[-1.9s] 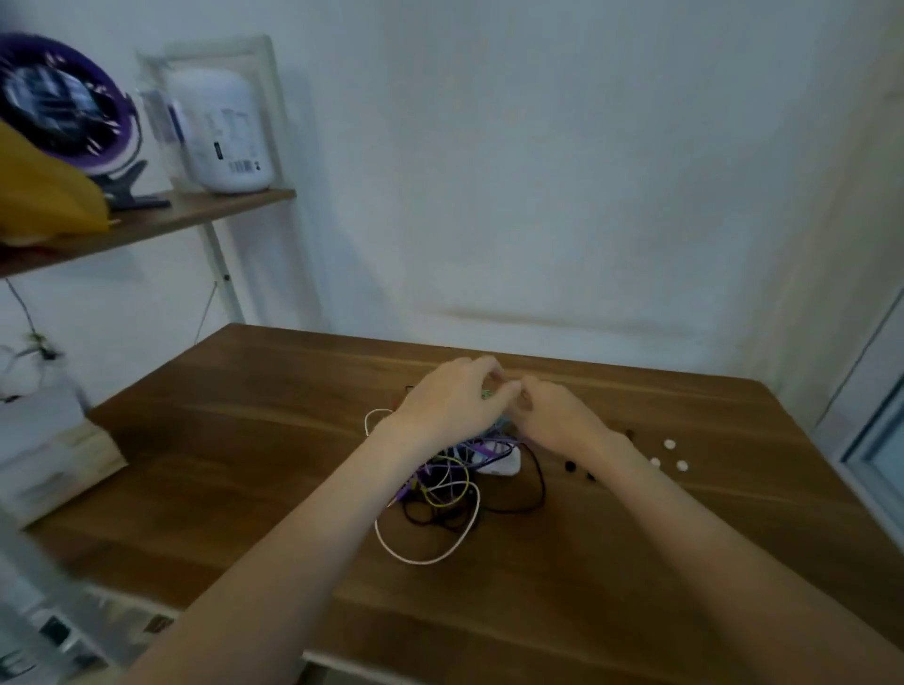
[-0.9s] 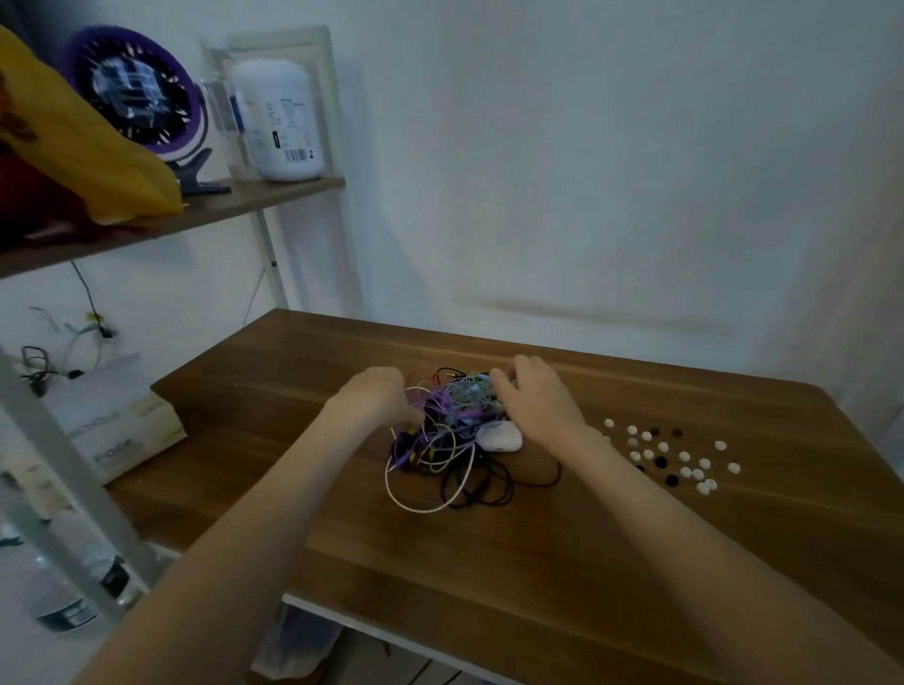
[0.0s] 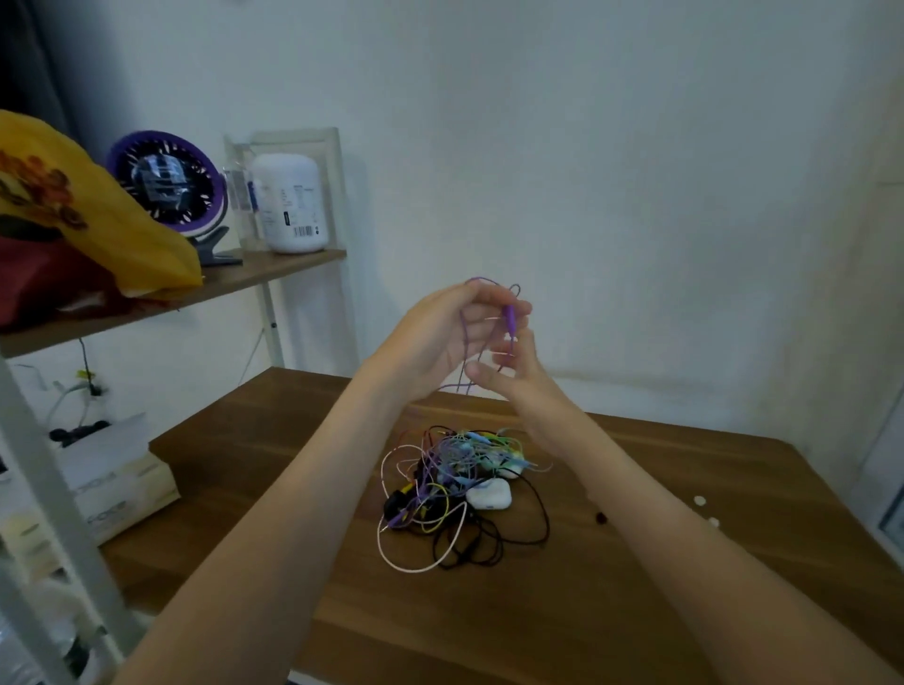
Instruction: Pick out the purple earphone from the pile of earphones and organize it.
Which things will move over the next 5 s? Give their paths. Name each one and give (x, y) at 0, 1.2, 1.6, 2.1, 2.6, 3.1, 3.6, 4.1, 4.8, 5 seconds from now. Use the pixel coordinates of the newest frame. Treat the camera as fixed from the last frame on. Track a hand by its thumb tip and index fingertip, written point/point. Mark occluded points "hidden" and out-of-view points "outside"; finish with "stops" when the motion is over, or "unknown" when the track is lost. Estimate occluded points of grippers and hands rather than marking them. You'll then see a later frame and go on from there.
purple earphone: (497, 322) (559, 330) (541, 294) (689, 356) (676, 488) (637, 570) (677, 593) (648, 622) (644, 602) (645, 583)
left hand: (487, 287)/(514, 302) (537, 311)/(559, 334) (501, 255)/(557, 266) (709, 322)/(709, 347) (693, 459)/(687, 490) (637, 555)/(661, 570) (648, 524)/(657, 508) (565, 543)/(603, 555) (668, 550)/(663, 555) (661, 547)/(658, 540)
right hand: (459, 361)/(483, 323) (615, 405)/(619, 405) (656, 380)/(655, 420) (707, 232)/(698, 293) (721, 422)/(753, 476) (846, 650)/(894, 665) (692, 512)/(673, 493) (697, 582)/(658, 574) (658, 541)/(647, 534) (664, 529)/(651, 517)

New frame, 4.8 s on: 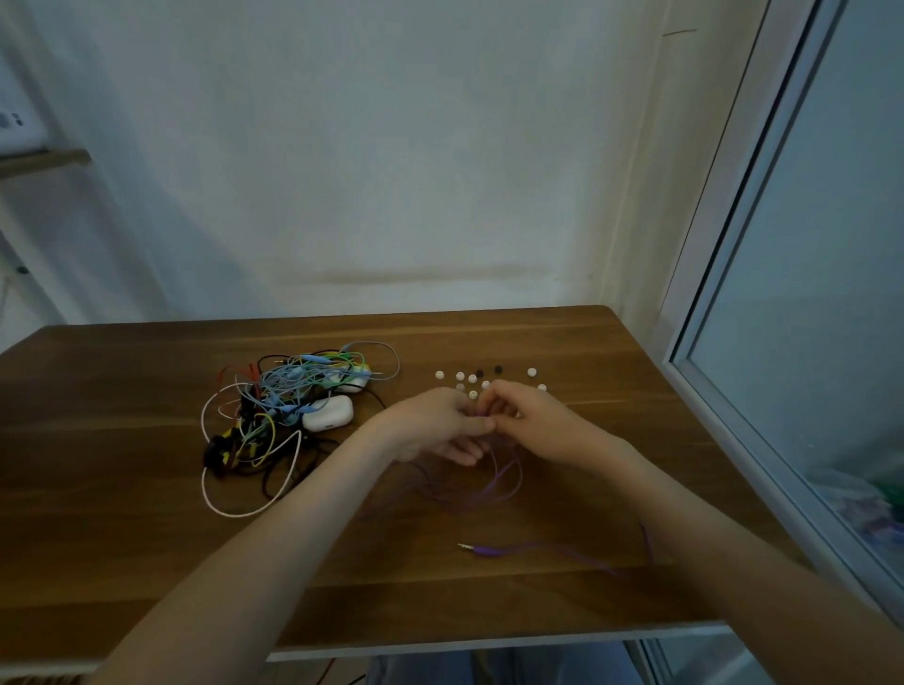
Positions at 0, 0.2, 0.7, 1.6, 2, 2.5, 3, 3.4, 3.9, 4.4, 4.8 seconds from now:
purple earphone: (480, 473) (481, 456) (476, 453) (476, 451) (475, 454) (483, 458) (478, 462) stops
white ear tip: hidden hidden hidden (524, 404) (489, 387) (490, 393) (489, 393) (487, 396) (485, 399) (483, 397) hidden
left hand: (494, 424)/(493, 429) (488, 422)/(486, 416) (465, 394)/(477, 390) (471, 394)/(479, 388) (477, 397)/(486, 390) (481, 399)/(486, 397) (480, 400)/(491, 396) (479, 401)/(489, 400) (480, 400)/(483, 400) (476, 399)/(486, 391) (475, 390)/(479, 393)
right hand: (486, 417)/(476, 414) (491, 406)/(481, 398) (504, 406)/(502, 398) (526, 400)/(516, 394) (494, 391)/(490, 381) (494, 398)/(485, 393) (494, 399)/(486, 395) (490, 400)/(480, 402) (489, 399)/(479, 409) (491, 398)/(486, 401) (476, 440)/(473, 428)

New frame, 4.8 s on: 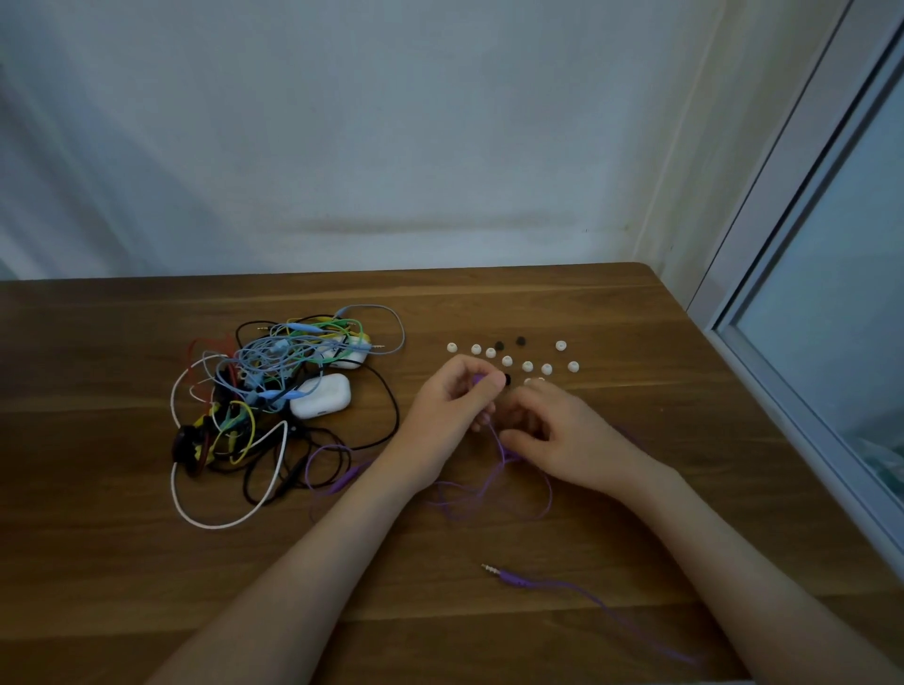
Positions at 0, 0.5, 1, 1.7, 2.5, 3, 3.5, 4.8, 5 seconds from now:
white ear tip: (547, 395) (547, 395) (547, 395) (547, 395) (512, 432) (529, 384) (523, 384) stops
left hand: (499, 375)/(503, 379) (471, 385)/(489, 391) (508, 390)/(522, 386) (506, 408)/(521, 412) (489, 375)/(508, 393) (510, 397)/(519, 400) (505, 382)/(516, 398) (506, 392)/(513, 401) (506, 392)/(517, 396)
right hand: (498, 433)/(494, 418) (498, 436)/(494, 436) (517, 396)/(512, 383) (563, 377)/(555, 368) (511, 433)/(508, 427) (535, 387)/(529, 384) (527, 388)/(518, 382) (524, 393)/(511, 388) (523, 393)/(511, 393)

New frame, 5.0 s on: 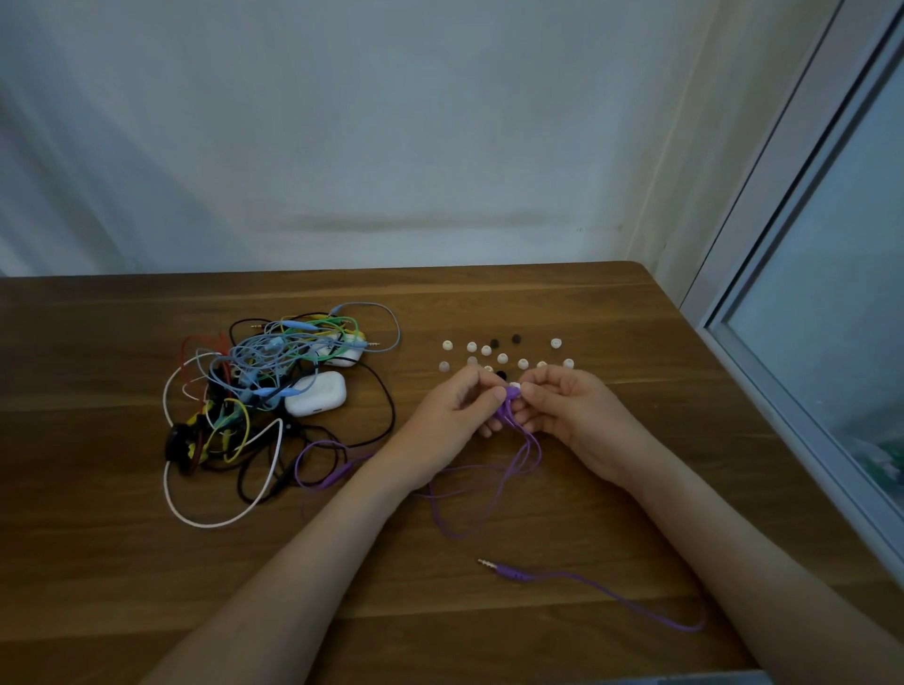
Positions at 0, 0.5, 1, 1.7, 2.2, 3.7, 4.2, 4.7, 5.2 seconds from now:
purple earphone: (506, 455) (506, 459) (506, 462) (499, 423) (509, 432) (593, 489) (610, 443) (598, 402) (576, 410)
white ear tip: (516, 386) (521, 390) (515, 397) (500, 340) hidden hidden hidden hidden hidden
left hand: (502, 389)/(513, 393) (504, 392)/(509, 405) (503, 397)/(508, 410) (487, 352)/(500, 353) (505, 364)/(511, 382) (590, 443)/(566, 339) (690, 375)/(696, 372) (639, 360)/(613, 369) (629, 331)/(614, 384)
right hand: (519, 389)/(507, 389) (522, 393)/(506, 389) (521, 392)/(516, 400) (503, 389)/(494, 390) (521, 364)/(506, 365) (571, 380)/(574, 392) (631, 271)/(619, 272) (637, 372)/(626, 308) (587, 449)/(544, 384)

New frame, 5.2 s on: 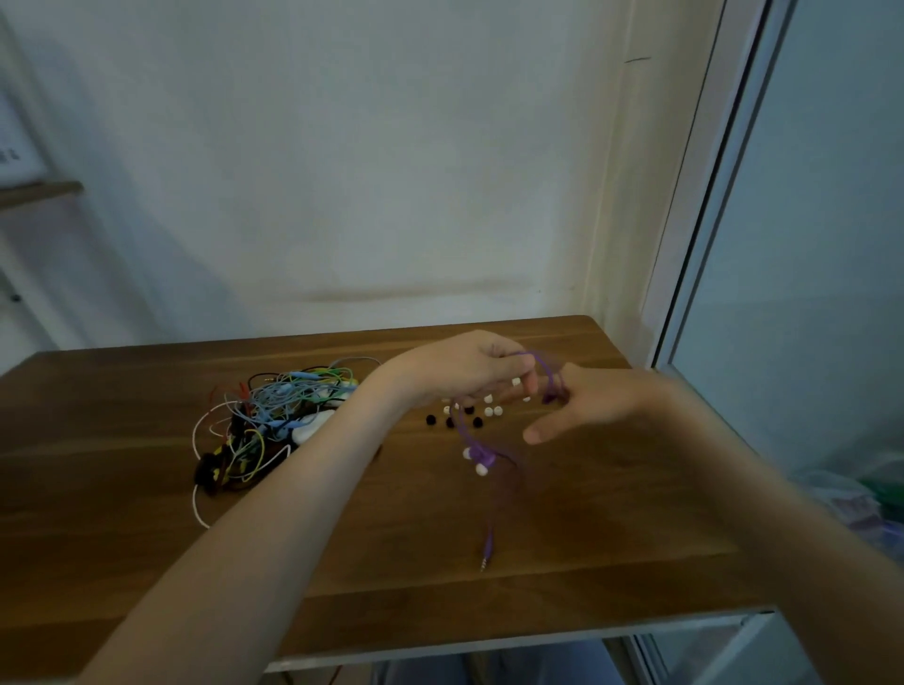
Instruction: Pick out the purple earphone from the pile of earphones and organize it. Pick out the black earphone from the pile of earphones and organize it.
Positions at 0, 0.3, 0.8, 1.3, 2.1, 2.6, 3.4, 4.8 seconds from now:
purple earphone: (508, 417) (528, 391) (550, 349) (542, 252) (512, 329) (521, 327) (506, 332) (487, 343)
left hand: (536, 354)/(531, 393) (564, 310)/(562, 347) (508, 322)/(502, 323) (497, 259)/(473, 270) (494, 359)/(492, 322) (477, 334)/(470, 311) (498, 330)/(490, 325) (327, 340)/(322, 333)
right hand: (516, 443)/(491, 404) (465, 422)/(448, 410) (506, 376)/(524, 391) (544, 246)/(555, 261) (532, 333)/(531, 313) (559, 330)/(540, 301) (524, 321)/(526, 295) (287, 291)/(285, 297)

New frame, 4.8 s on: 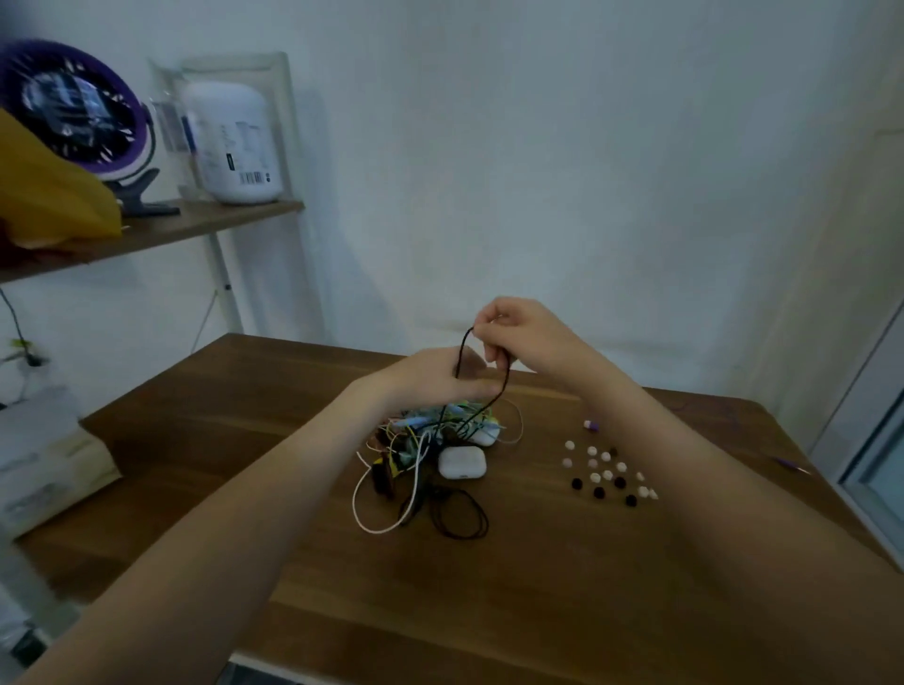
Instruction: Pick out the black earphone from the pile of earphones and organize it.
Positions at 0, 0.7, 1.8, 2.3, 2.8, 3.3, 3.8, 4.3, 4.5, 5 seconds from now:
black earphone: (480, 374) (424, 297) (417, 295) (404, 302) (408, 296) (401, 294) (363, 267) (352, 293) (384, 328) (375, 267)
left hand: (505, 384)/(492, 373) (421, 219)/(429, 255) (388, 227)/(397, 263) (426, 225)/(397, 254) (439, 211)/(428, 258) (395, 256)/(385, 299) (370, 228)/(355, 251) (373, 232)/(328, 261) (397, 351)/(327, 329) (361, 232)/(378, 272)
right hand: (478, 330)/(477, 336) (411, 368)/(411, 375) (425, 354)/(422, 371) (455, 326)/(445, 352) (409, 381)/(412, 398) (429, 341)/(429, 345) (404, 345)/(387, 331) (395, 371)/(406, 393) (414, 341)/(420, 369) (426, 363)/(423, 374)

